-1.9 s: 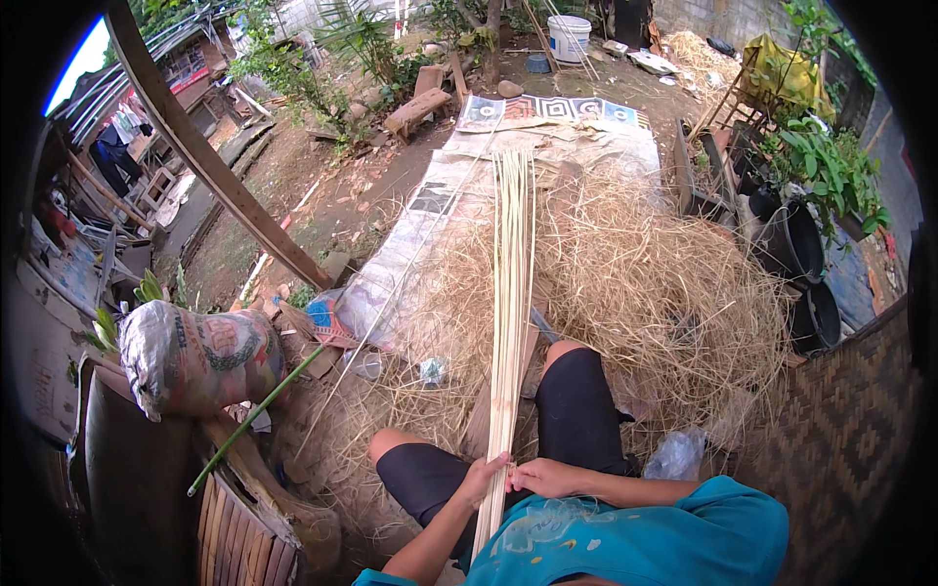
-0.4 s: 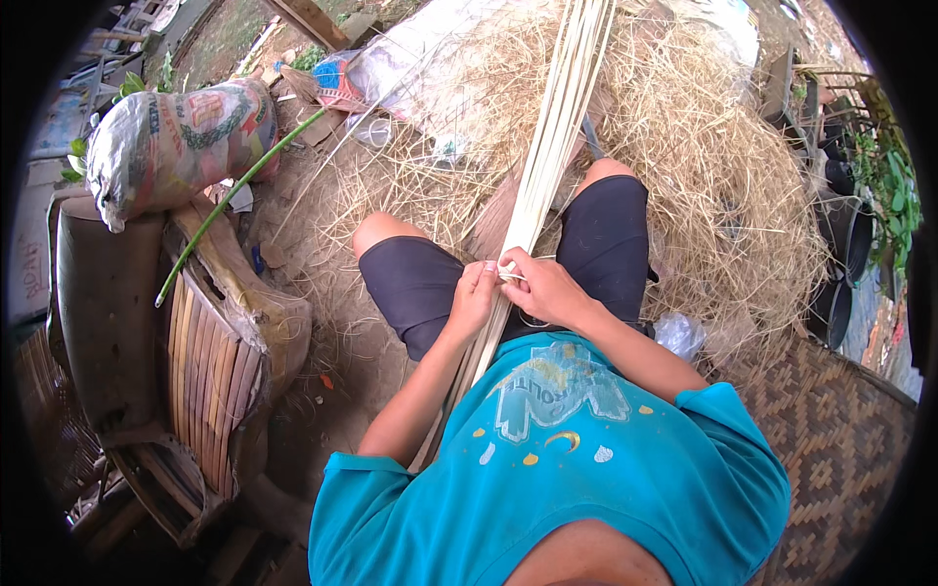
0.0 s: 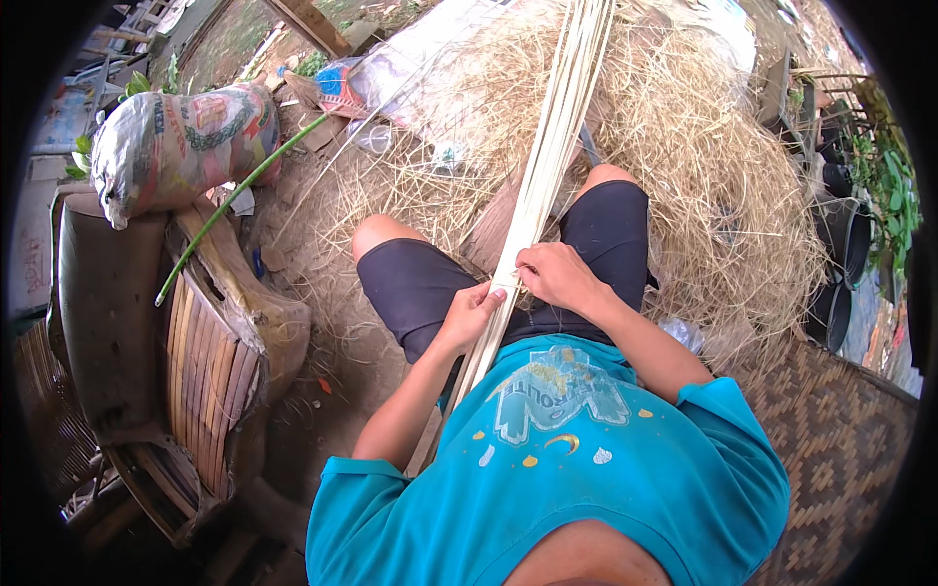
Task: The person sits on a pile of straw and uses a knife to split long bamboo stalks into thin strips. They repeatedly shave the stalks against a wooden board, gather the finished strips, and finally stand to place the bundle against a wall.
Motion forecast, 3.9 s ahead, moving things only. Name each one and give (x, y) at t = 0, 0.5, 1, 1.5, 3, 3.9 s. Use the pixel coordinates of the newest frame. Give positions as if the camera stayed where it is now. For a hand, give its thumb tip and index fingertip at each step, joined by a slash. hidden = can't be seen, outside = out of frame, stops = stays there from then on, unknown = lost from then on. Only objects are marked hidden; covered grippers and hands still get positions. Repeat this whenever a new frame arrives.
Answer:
bundle of long bamboo strips: (533, 205) (532, 207) (532, 155) (517, 90) hidden hidden
left hand: (504, 292)/(510, 284) (502, 292)/(503, 287) (493, 286)/(493, 281) (354, 423)/(347, 404) outside unknown
right hand: (527, 270)/(525, 269) (515, 280)/(509, 276) (504, 181)/(502, 171) (503, 79)/(492, 94) unknown

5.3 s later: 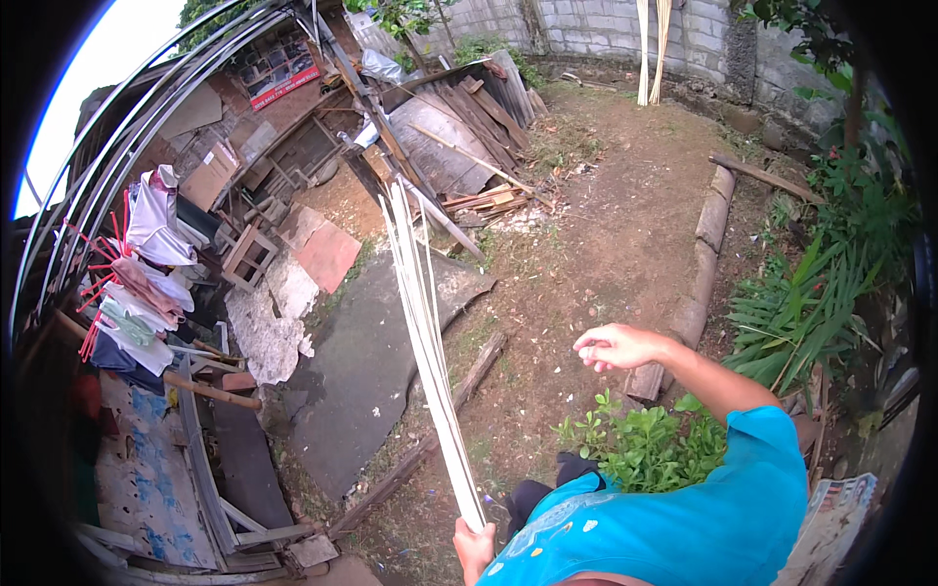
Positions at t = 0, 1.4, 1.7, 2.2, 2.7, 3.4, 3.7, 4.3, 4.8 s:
bundle of long bamboo strips: (431, 366) (622, 35) (645, 25) (668, 4) outside outside outside outside (626, 15)
left hand: (491, 524)/(476, 523) (567, 123)/(560, 114) (600, 90)/(595, 80) (635, 50)/(634, 47) (606, 111)/(606, 115) (598, 63)/(598, 67) (595, 73)/(597, 76) (607, 63)/(609, 66) (649, 76)/(652, 81)
right hand: (583, 353)/(577, 351) (584, 65)/(586, 66) (614, 43)/(616, 44) (672, 14)/(672, 17) (670, 0)/(671, 1) (630, 4)/(630, 4) (623, 10)/(624, 11) (626, 18)/(628, 23) (627, 60)/(625, 65)

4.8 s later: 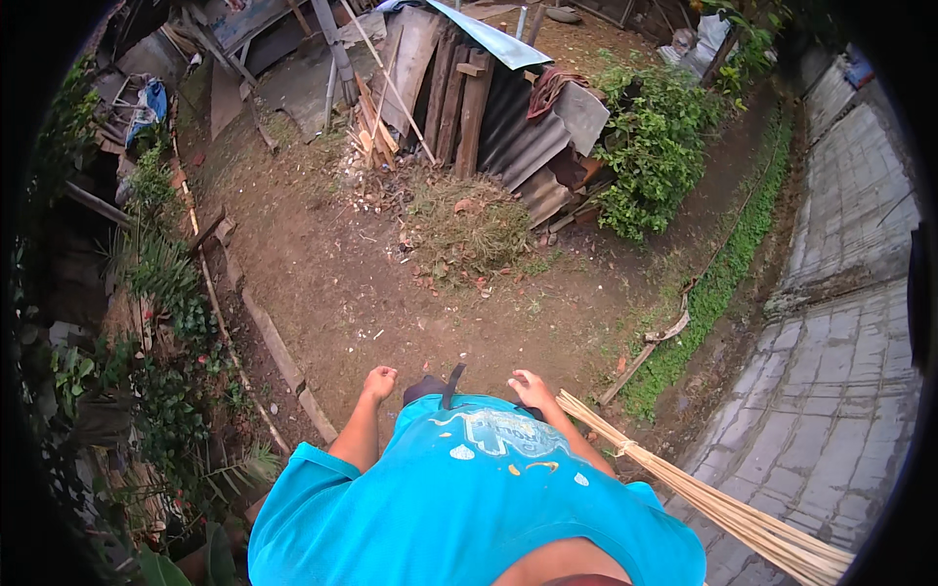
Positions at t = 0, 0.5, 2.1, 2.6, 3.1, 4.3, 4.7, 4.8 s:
left hand: (394, 371)/(392, 373) (337, 424)/(343, 428) unknown
right hand: (510, 381)/(514, 373) (523, 302)/(526, 305) unknown

